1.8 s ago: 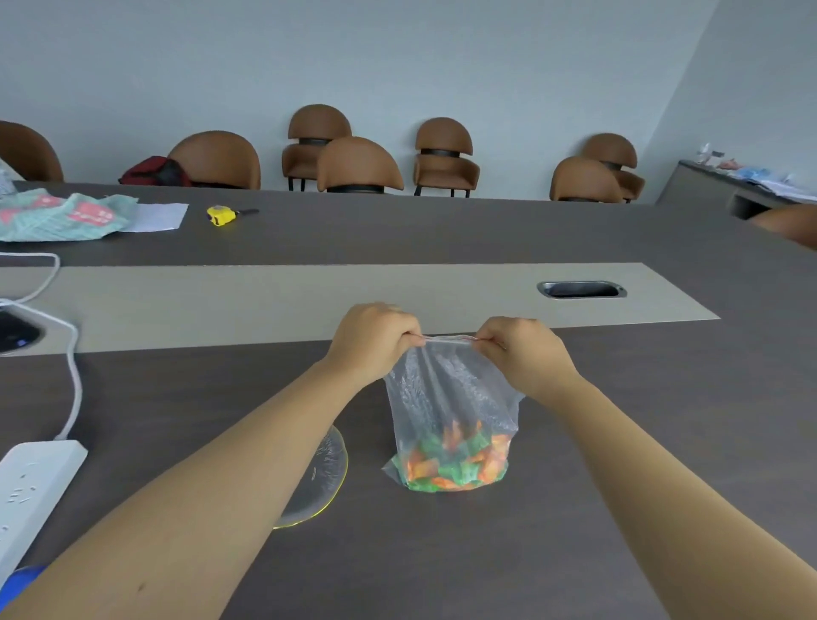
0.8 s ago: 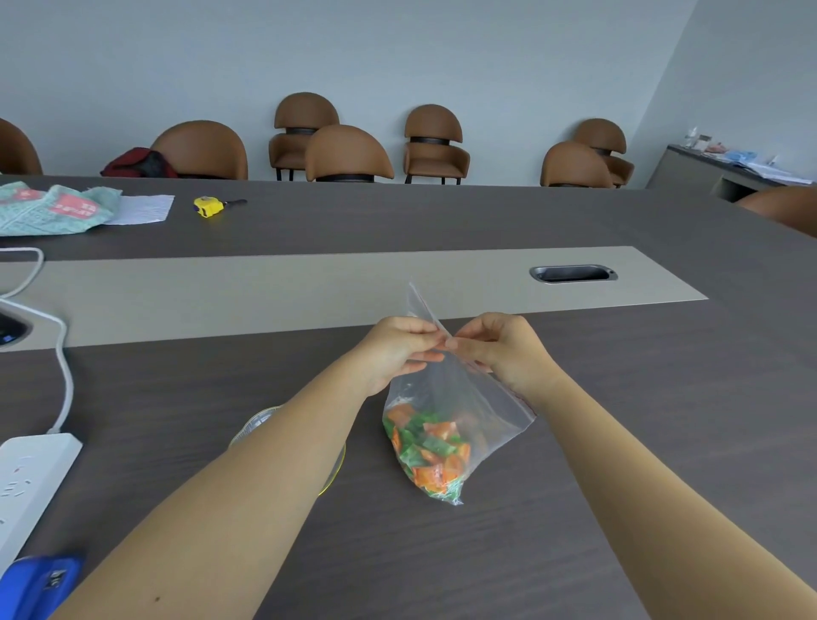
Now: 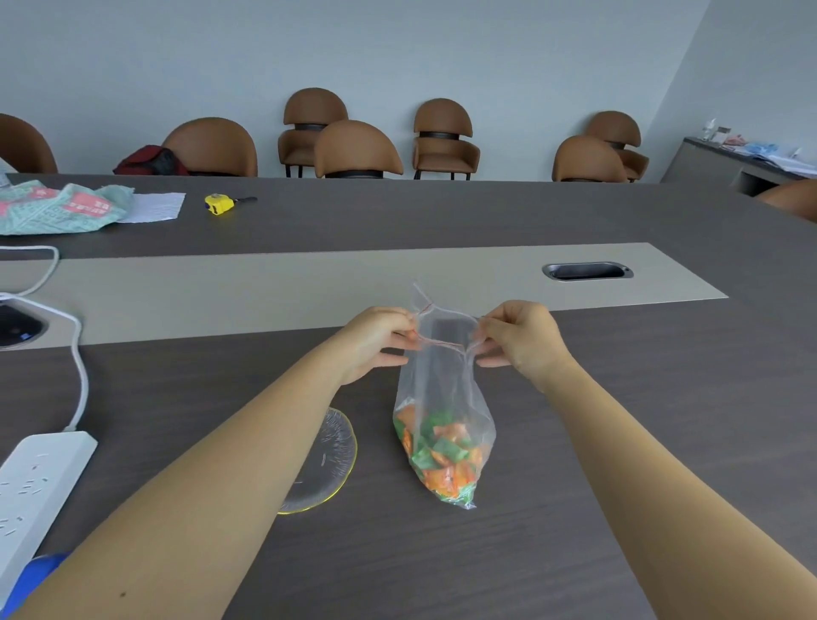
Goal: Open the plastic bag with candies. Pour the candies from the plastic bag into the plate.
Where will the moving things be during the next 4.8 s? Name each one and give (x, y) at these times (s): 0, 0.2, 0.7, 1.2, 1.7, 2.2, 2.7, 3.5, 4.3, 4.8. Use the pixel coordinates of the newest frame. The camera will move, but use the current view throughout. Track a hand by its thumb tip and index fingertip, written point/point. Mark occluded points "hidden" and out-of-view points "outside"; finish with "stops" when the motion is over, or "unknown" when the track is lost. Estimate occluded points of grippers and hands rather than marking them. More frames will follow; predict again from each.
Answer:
clear plastic zip bag: (443, 401) (438, 392) (416, 373) (416, 386) (394, 394) (335, 478) (313, 498) (301, 476) (287, 452) (296, 458)
orange and green candies: (443, 455) (434, 449) (408, 435) (412, 439) (389, 457) (333, 567) (317, 577) (312, 529) (309, 482) (307, 482)
left hand: (413, 325)/(418, 331) (371, 305)/(378, 314) (419, 349)/(386, 316) (385, 335)/(398, 359) (371, 374)/(369, 377) (300, 465)/(311, 475) (283, 499)/(288, 521) (274, 507)/(291, 508) (270, 502)/(284, 469) (244, 456)/(247, 462)
right hand: (484, 331)/(479, 337) (510, 312)/(497, 317) (489, 314)/(485, 316) (467, 331)/(472, 332) (419, 370)/(426, 390) (358, 412)/(366, 428) (348, 534)/(363, 524) (340, 468)/(337, 491) (345, 453)/(337, 451) (354, 437)/(360, 454)

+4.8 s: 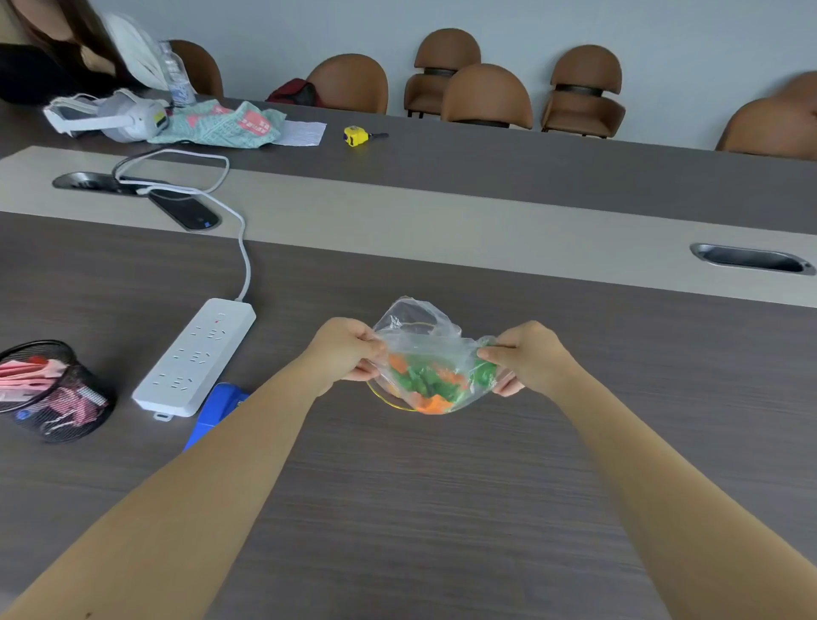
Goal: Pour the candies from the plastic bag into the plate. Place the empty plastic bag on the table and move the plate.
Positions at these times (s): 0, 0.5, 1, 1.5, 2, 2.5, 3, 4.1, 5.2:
clear plastic zip bag: (428, 358) (427, 338) (422, 348) (420, 354) (422, 325) (432, 321) (434, 308) (535, 391) (604, 418)
orange and green candies: (434, 381) (426, 359) (418, 371) (414, 374) (416, 355) (419, 366) (415, 365) (416, 368) (413, 353)
left hand: (383, 344)/(386, 349) (382, 292)/(378, 306) (388, 325)/(386, 312) (375, 347)/(364, 346) (384, 300)/(371, 293) (397, 261)/(384, 259) (403, 233)/(380, 231) (532, 475)/(524, 410) (399, 394)/(365, 336)
right hand: (483, 352)/(485, 370) (480, 318)/(508, 326) (473, 348)/(460, 333) (460, 362)/(488, 345) (475, 307)/(494, 295) (489, 265)/(506, 255) (494, 242)/(508, 232) (616, 487)/(593, 428) (425, 397)/(462, 348)

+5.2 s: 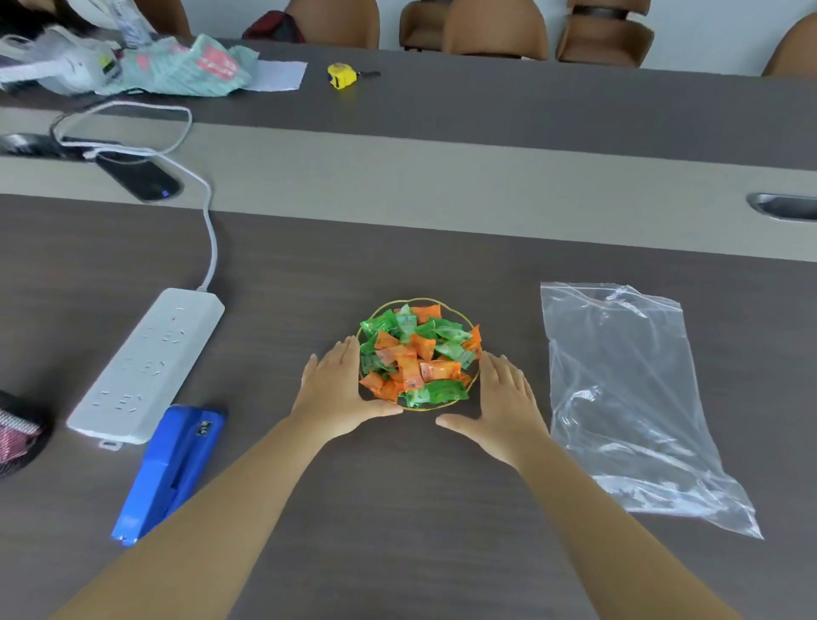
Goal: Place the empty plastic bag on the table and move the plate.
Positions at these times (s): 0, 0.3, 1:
orange and green candies: (417, 354) (429, 297) (445, 189)
gold-rimmed glass plate: (417, 355) (430, 298) (445, 191)
left hand: (402, 406)/(357, 332) (412, 335)/(376, 276) (429, 212)/(397, 190)
right hand: (433, 411)/(478, 344) (444, 336)/(484, 291) (454, 213)/(487, 191)

